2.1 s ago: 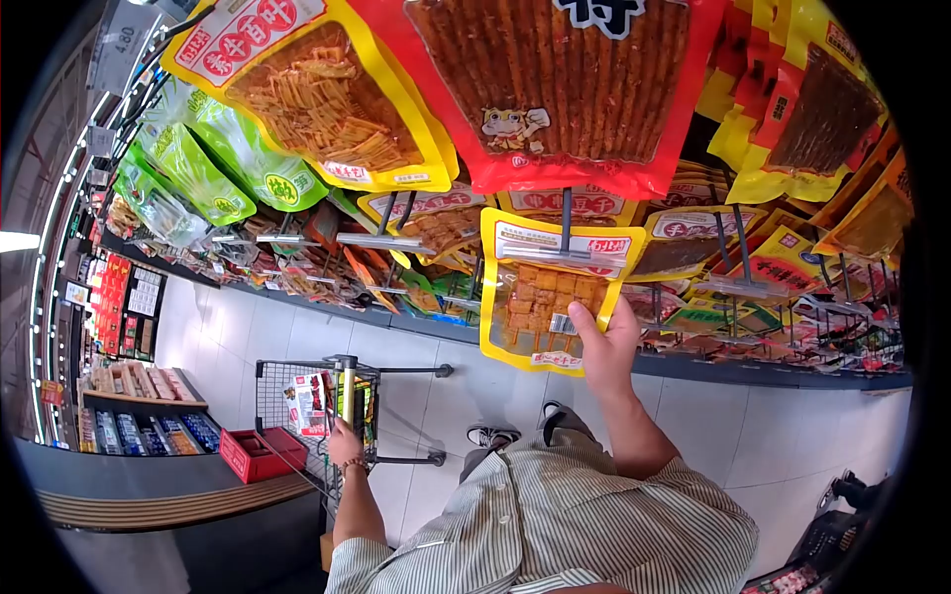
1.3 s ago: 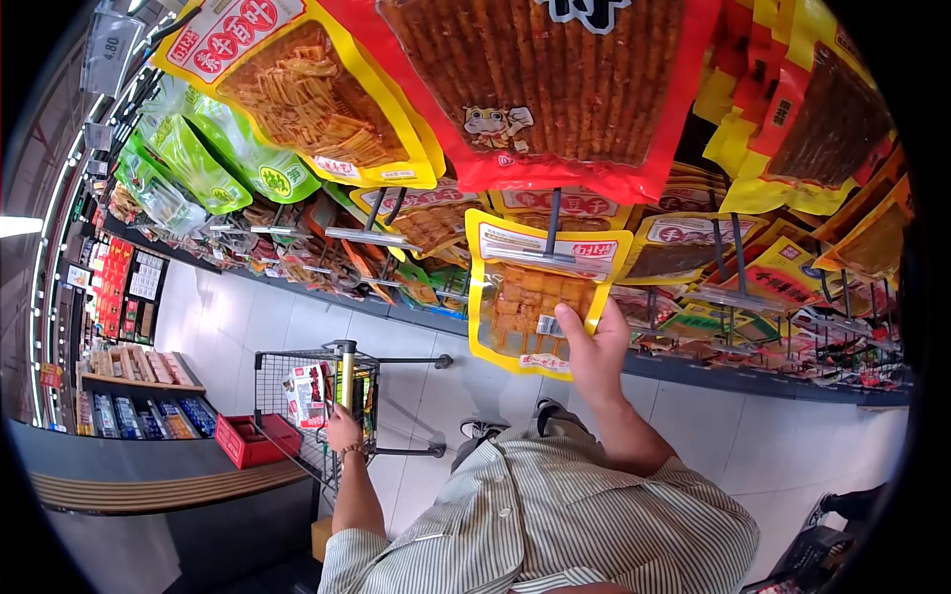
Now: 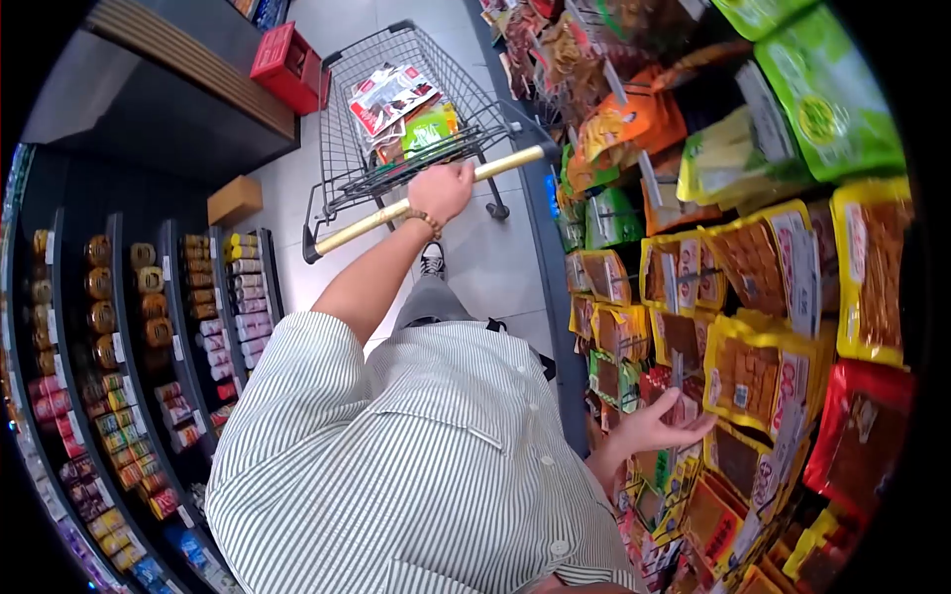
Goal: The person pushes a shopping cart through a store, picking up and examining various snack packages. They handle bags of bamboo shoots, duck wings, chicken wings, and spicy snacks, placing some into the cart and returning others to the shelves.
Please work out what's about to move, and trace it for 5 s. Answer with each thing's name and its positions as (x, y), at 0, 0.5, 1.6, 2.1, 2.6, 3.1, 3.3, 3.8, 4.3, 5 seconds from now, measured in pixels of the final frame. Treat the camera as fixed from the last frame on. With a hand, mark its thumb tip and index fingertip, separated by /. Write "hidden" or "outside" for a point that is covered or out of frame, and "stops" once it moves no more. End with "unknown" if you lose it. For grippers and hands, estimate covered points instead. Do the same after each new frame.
wire shopping cart with gold handle: (404, 126) (379, 119) (362, 86) (355, 50) (352, 33) (350, 24) (333, 17) stops
green bamboo shoot bag: (429, 129) (429, 129) (429, 129) (429, 129) (427, 118) (406, 82) (399, 58) (368, 30) (385, 44) (384, 53)
left hand: (469, 165)/(456, 183) (457, 195)/(443, 193) (317, 155)/(315, 160) (310, 122)/(306, 125) (308, 109)/(305, 107) (305, 89)/(301, 89) (309, 62)/(309, 63) (315, 7)/(325, 1) (305, 10)/outside (313, 16)/(326, 4)
right hand: (679, 390)/(713, 414) (510, 165)/(538, 145) (452, 106)/(479, 85) (394, 50)/(407, 46) (416, 93)/(431, 95) (385, 49)/(392, 50) (369, 20)/(376, 20) (304, 17)/(310, 5) outside (322, 17)/(338, 8)

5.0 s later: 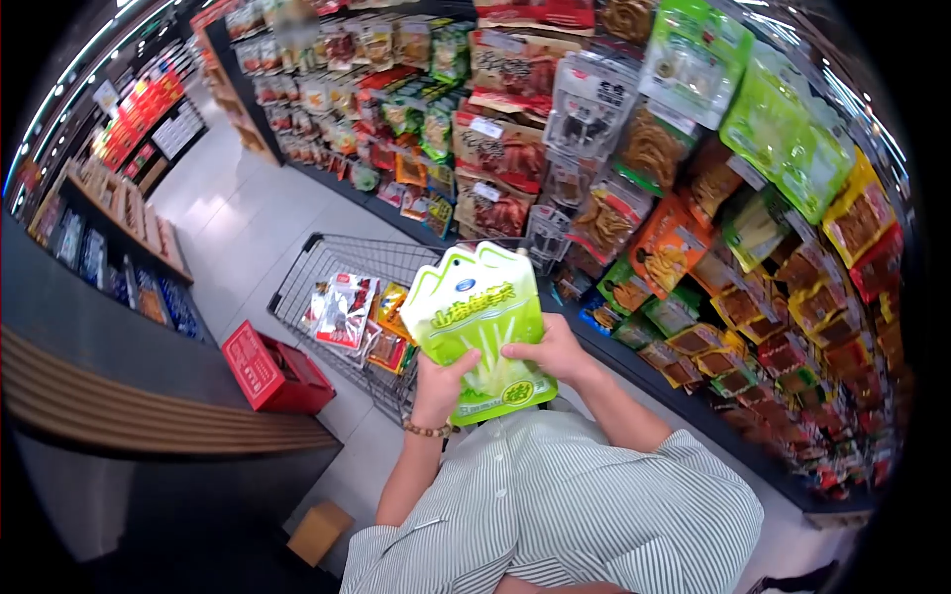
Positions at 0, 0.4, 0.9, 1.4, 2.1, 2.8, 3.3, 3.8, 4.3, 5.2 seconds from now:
wire shopping cart with gold handle: (357, 319) (357, 319) (376, 319) (391, 310) (407, 307) (422, 312) stops
green bamboo shoot bag: (480, 333) (499, 335) (599, 284) (663, 279) (703, 312) (720, 314) (735, 311) (741, 311) (738, 309) (742, 294)
left hand: (480, 356)/(470, 330) (487, 352)/(483, 331) (490, 352)/(468, 341) (497, 359)/(469, 335) (504, 346)/(478, 343) (534, 343)/(506, 345) (537, 331)/(506, 335) (543, 330)/(510, 333) stops
right hand: (505, 352)/(502, 330) (525, 358)/(525, 341) (627, 314)/(632, 299) (714, 302)/(717, 292) (760, 332)/(762, 321) (776, 336)/(777, 325) (784, 334)/(785, 326) (791, 334)/(790, 326) (786, 332)/(788, 320) (790, 323)/(792, 312)

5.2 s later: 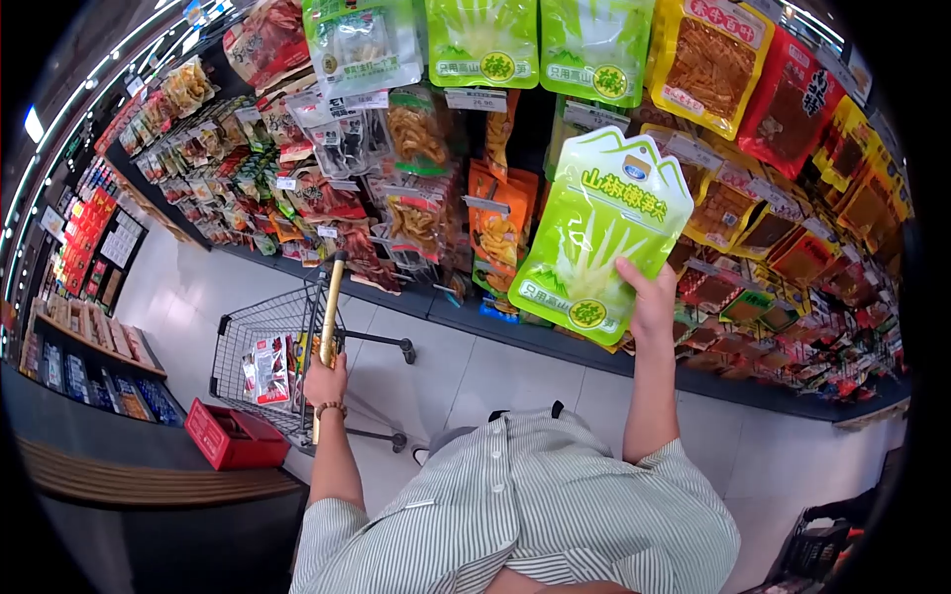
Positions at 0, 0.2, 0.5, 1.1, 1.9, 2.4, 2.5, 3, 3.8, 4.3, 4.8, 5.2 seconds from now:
green bamboo shoot bag: (605, 236) (602, 236) (600, 235) (569, 197) (488, 114) (459, 55) (457, 45) (449, 23) (471, 19) (469, 26) (461, 40) (461, 40)
right hand: (619, 261)/(624, 243) (618, 262)/(622, 242) (614, 262)/(617, 242) (589, 224)/(591, 203) (516, 128)/(521, 116) (485, 53)/(495, 45) (482, 43)/(493, 36) (473, 19)/(484, 16) (486, 18)/(502, 21) (492, 30)/(506, 33) (478, 186)/(423, 206) (778, 404)/(634, 465)

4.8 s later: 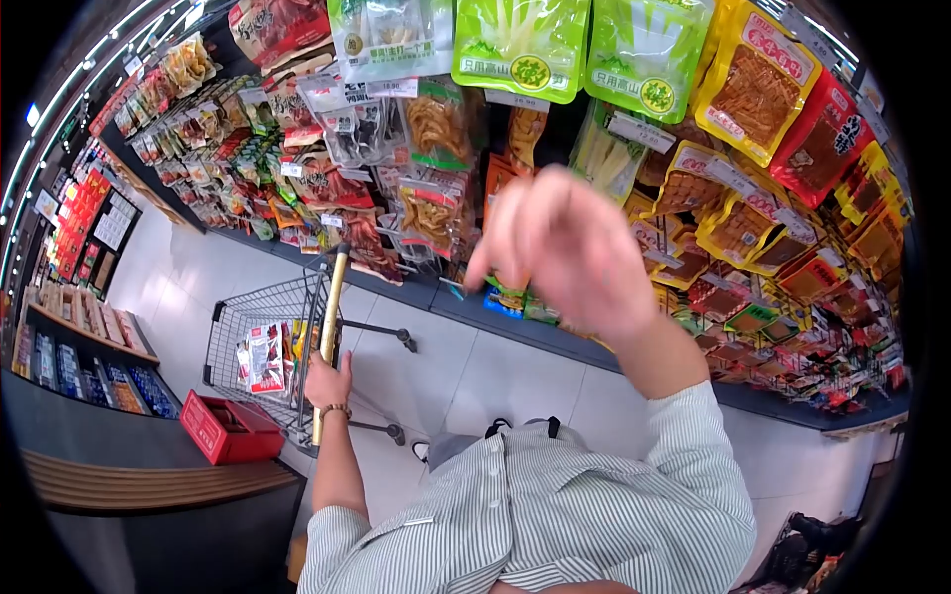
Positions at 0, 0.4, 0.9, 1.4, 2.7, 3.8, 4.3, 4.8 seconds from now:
wire shopping cart with gold handle: (270, 352) (276, 350) (279, 348) (277, 353) (275, 370) (229, 394) (220, 355) (208, 324)
left hand: (347, 355)/(322, 363) (346, 356)/(321, 364) (346, 356)/(320, 362) (347, 357)/(321, 366) (351, 363)/(326, 368) (321, 451)/(311, 446) (286, 406)/(284, 409) (264, 370)/(265, 376)
right hand: (611, 253)/(523, 253) (823, 481)/(726, 529) (833, 461)/(726, 518) (530, 90)/(552, 68) (512, 113)/(549, 86) (345, 348)/(346, 325) (319, 311)/(328, 302) (286, 277)/(289, 269)

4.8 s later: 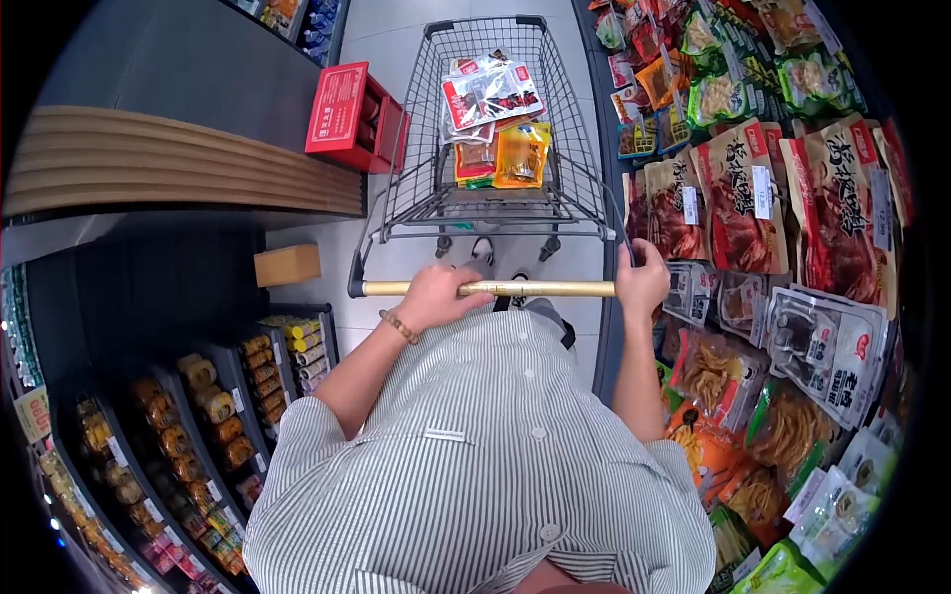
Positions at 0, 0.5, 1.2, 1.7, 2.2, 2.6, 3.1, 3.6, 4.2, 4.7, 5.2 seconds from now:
wire shopping cart with gold handle: (495, 144) (494, 121) (494, 115) (498, 106) (500, 101) (505, 96) (511, 88) stops
white and red duck snack packet: (492, 95) (492, 95) (506, 95) (517, 112) stops
white and clear chicken wing tip bag: (467, 129) (467, 129) (467, 129) (485, 73) (488, 75) (481, 60) (497, 15) (532, 58) (672, 226) (628, 217) (612, 194)
left hand: (489, 302)/(478, 286) (498, 111)/(484, 107) (508, 121)/(496, 91) (490, 94)/(477, 88) (485, 95)/(470, 95) (474, 80)/(469, 83) (478, 21)/(487, 22) (508, 62)/(542, 67) (598, 208)/(600, 169) (576, 253)/(591, 207) (568, 218)/(578, 198)
right hand: (625, 248)/(636, 244) (623, 234)/(643, 233) (631, 236)/(650, 225) (634, 224)/(652, 219) (632, 221)/(652, 216) (631, 216)/(648, 210) (630, 201)/(646, 201) (611, 180)/(629, 158) (666, 264)/(678, 233) (641, 266)/(652, 226) (607, 234)/(625, 208)

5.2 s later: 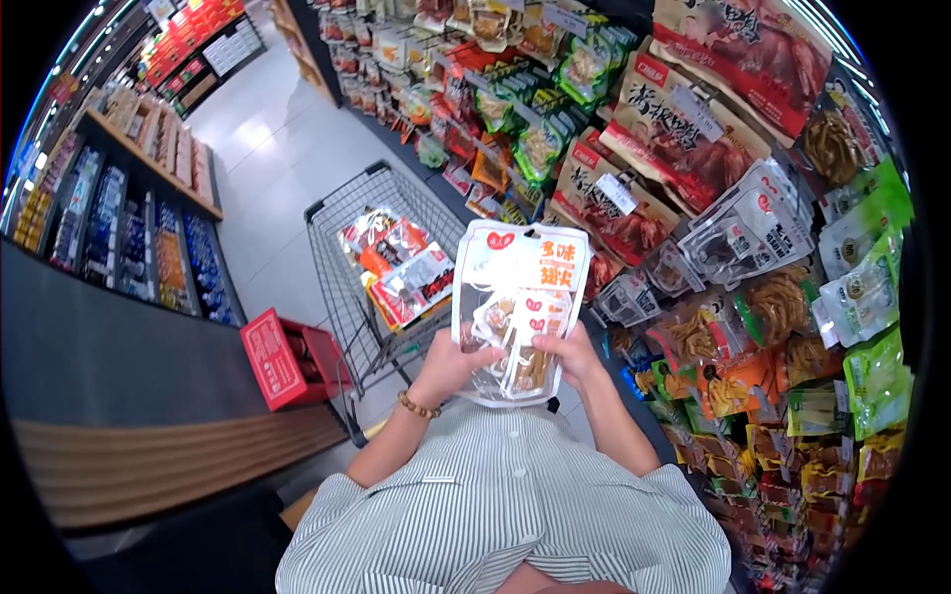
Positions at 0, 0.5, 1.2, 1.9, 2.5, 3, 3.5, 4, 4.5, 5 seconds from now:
wire shopping cart with gold handle: (391, 270) (391, 270) (391, 270) (398, 288) (396, 290) (399, 291) (398, 297) (397, 295) (401, 283) (402, 278)
white and clear chicken wing tip bag: (516, 313) (495, 301) (546, 370) (617, 464) (642, 507) (641, 516) (649, 527) (641, 507) (655, 522) (653, 522)
left hand: (500, 354)/(497, 334) (469, 336)/(475, 322) (510, 386)/(515, 376) (499, 374)/(476, 339) (510, 372)/(480, 345) (506, 367)/(478, 341) (507, 370)/(480, 345) (509, 365)/(481, 341) (505, 356)/(478, 321) (501, 353)/(478, 320)
right hand: (532, 343)/(532, 312) (505, 332)/(515, 311) (542, 397)/(554, 374) (609, 488)/(613, 460) (633, 518)/(634, 492) (632, 532)/(636, 507) (642, 537)/(648, 506) (635, 523)/(638, 492) (635, 535)/(650, 516) (633, 540)/(639, 518)

